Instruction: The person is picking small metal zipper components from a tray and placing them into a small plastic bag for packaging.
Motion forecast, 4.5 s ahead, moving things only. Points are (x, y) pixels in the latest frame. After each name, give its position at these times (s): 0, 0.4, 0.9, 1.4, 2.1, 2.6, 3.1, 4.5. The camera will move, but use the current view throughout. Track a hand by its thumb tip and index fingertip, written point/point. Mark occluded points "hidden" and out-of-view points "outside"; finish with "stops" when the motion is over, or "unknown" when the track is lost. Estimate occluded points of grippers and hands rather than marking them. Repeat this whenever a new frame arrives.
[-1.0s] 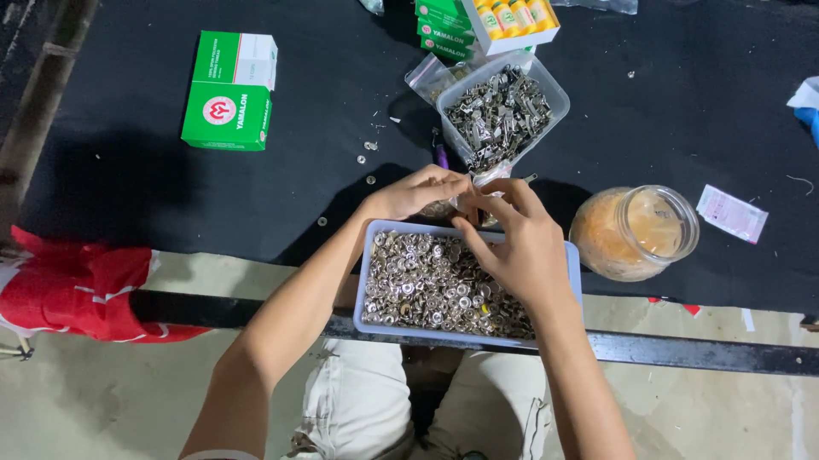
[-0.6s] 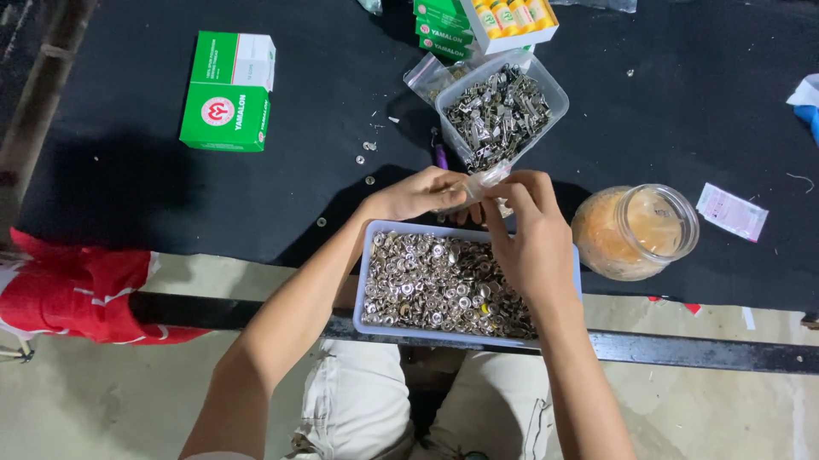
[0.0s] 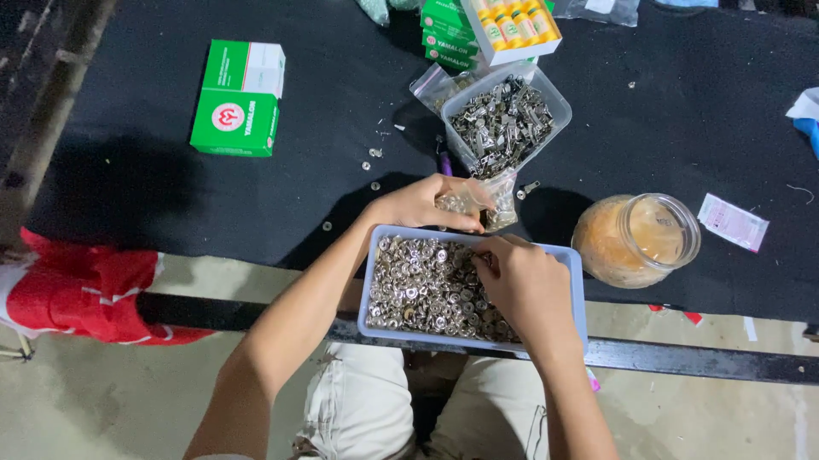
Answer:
small clear plastic bag of metal parts: (463, 201) (455, 211) (457, 214) (457, 197) (444, 180) (443, 182) (460, 217) (469, 220)
pinch of small silver metal components: (512, 245) (515, 265) (518, 273) (507, 211) (509, 218) (511, 223) (534, 275) hidden
left hand: (474, 226)/(491, 202) (447, 234)/(458, 213) (454, 242)/(462, 220) (474, 212)/(480, 208) (456, 153)/(472, 160) (439, 149)/(479, 161) (472, 212)/(490, 198) (478, 221)/(492, 215)
right hand: (483, 264)/(479, 254) (491, 257)/(490, 249) (492, 254)/(486, 241) (482, 199)/(481, 190) (466, 219)/(476, 220) (481, 222)/(475, 213) (508, 261)/(502, 254) (496, 230)/(496, 220)

